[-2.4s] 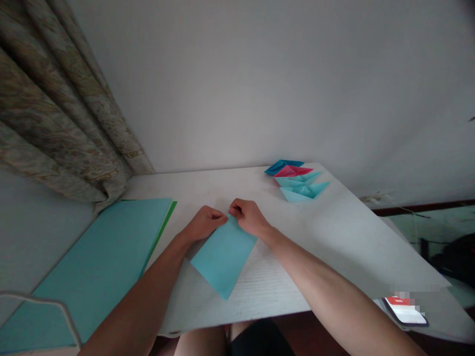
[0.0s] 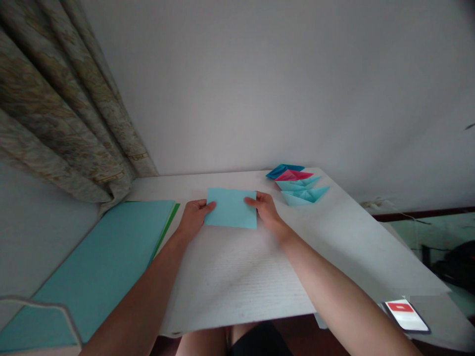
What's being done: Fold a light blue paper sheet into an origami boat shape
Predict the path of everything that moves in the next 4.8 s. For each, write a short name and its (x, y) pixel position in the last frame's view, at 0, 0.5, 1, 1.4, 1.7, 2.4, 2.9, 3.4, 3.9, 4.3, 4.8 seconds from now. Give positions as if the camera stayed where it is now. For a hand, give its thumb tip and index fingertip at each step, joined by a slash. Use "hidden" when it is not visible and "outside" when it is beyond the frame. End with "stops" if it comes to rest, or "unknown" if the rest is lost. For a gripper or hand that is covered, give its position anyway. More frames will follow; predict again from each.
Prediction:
light blue paper sheet: (232, 209) (238, 231) (241, 238) (244, 242) (242, 231) (233, 222) (226, 215) (234, 211) (238, 222) stops
left hand: (219, 204)/(218, 210) (227, 210)/(225, 217) (229, 212)/(230, 217) (227, 216)/(225, 227) (223, 210)/(219, 223) (213, 201)/(214, 210) (201, 198)/(201, 208) (215, 199)/(212, 210) (220, 206)/(220, 212) stops
right hand: (244, 200)/(246, 200) (238, 206)/(235, 208) (232, 211)/(229, 213) (231, 216)/(229, 219) (234, 210)/(234, 214) (242, 204)/(241, 207) (251, 193)/(251, 200) (248, 194)/(248, 199) (234, 202)/(235, 202) (240, 201)/(235, 204) (239, 204)/(236, 206)

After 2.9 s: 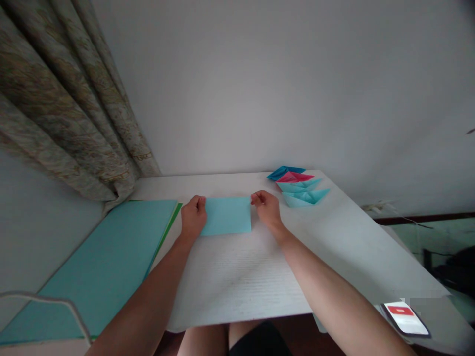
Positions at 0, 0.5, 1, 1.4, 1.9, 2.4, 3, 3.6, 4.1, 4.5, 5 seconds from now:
light blue paper sheet: (227, 216) (235, 211) (239, 222) (239, 224) (239, 225) (239, 225) (241, 235) (245, 229) (251, 221) (242, 223) (248, 215)
left hand: (203, 198)/(203, 208) (217, 199)/(214, 210) (222, 206)/(221, 213) (224, 206)/(224, 214) (224, 207)/(224, 214) (224, 207)/(223, 214) (230, 209)/(228, 215) (231, 215)/(227, 221) (230, 227)/(223, 230) (231, 211)/(225, 221) (217, 219)/(225, 205)
right hand: (252, 194)/(252, 201) (249, 195)/(249, 200) (235, 202)/(236, 202) (241, 202)/(236, 205) (240, 205)/(237, 206) (240, 206)/(237, 206) (232, 209)/(230, 212) (239, 203)/(238, 207) (251, 196)/(249, 200) (235, 205)/(232, 200) (223, 222)/(222, 205)

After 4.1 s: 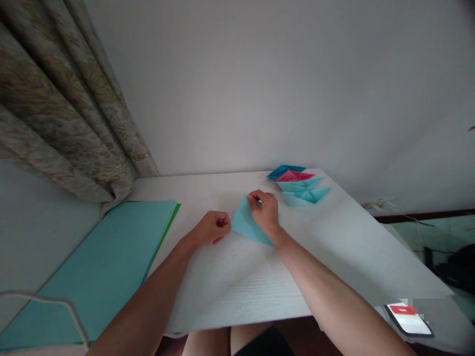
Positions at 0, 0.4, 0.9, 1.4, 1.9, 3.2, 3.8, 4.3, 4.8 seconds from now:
light blue paper sheet: (252, 222) (243, 223) (248, 215) (240, 221) (237, 233) (223, 219) (220, 212) (223, 221) (224, 221)
left hand: (231, 228)/(223, 231) (230, 211)/(225, 221) (217, 219)/(225, 205) (217, 216)/(224, 213) (232, 224)/(237, 212) (214, 212)/(214, 199) (235, 225)/(238, 210) (240, 228)/(241, 211) (237, 223)/(239, 208)
right hand: (252, 196)/(249, 200) (235, 205)/(232, 200) (223, 222)/(221, 205) (250, 210)/(257, 197) (238, 209)/(248, 194) (238, 235)/(249, 189) (243, 216)/(262, 190) (243, 215)/(263, 192) (246, 208)/(266, 190)

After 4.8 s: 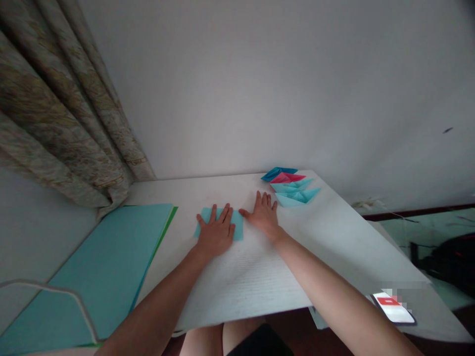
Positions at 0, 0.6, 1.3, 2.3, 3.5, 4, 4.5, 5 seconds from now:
light blue paper sheet: (220, 222) (217, 223) (217, 223) (215, 218) (227, 231) (228, 234) (232, 230) (229, 226)
left hand: (232, 224)/(234, 209) (230, 220)/(229, 206) (232, 225)/(230, 210) (225, 210)/(220, 199) (228, 207)/(230, 202) (226, 202)/(224, 207) (226, 199)/(220, 211) (228, 201)/(222, 213)
right hand: (241, 209)/(260, 192) (236, 238)/(257, 205) (239, 227)/(260, 203) (235, 214)/(239, 199) (235, 211)/(244, 207) (236, 206)/(236, 207) (238, 202)/(236, 206) (239, 199)/(242, 205)

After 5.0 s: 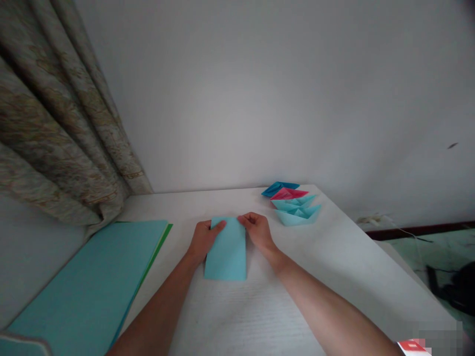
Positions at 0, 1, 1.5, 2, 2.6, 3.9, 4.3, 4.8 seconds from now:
light blue paper sheet: (226, 248) (233, 270) (234, 282) (237, 278) (233, 264) (232, 227) (227, 246) (225, 255)
left hand: (226, 220)/(220, 233) (224, 236)/(223, 239) (227, 240)/(223, 248) (227, 237)/(221, 246) (225, 231)/(214, 241) (211, 215)/(214, 220) (222, 222)/(220, 231) (217, 220)/(211, 235)
right hand: (238, 218)/(241, 225) (232, 244)/(240, 246) (228, 238)/(229, 240) (227, 238)/(229, 241) (232, 237)/(234, 240) (239, 222)/(241, 222) (232, 232)/(233, 231) (234, 222)/(238, 232)

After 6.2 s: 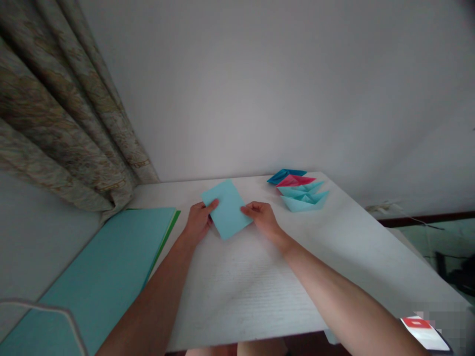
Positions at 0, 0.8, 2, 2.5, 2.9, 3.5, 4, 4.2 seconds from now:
light blue paper sheet: (227, 209) (217, 193) (219, 193) (234, 186) (236, 188) (238, 187) (240, 189) (243, 189)
left hand: (223, 201)/(220, 203) (239, 215)/(239, 217) (238, 219)/(235, 223) (236, 215)/(232, 219) (237, 217)/(235, 221) (234, 213)/(230, 218) stops
right hand: (240, 208)/(245, 214) (238, 212)/(241, 216) (246, 202)/(247, 208) (237, 211)/(239, 218) (235, 213)/(238, 220) stops

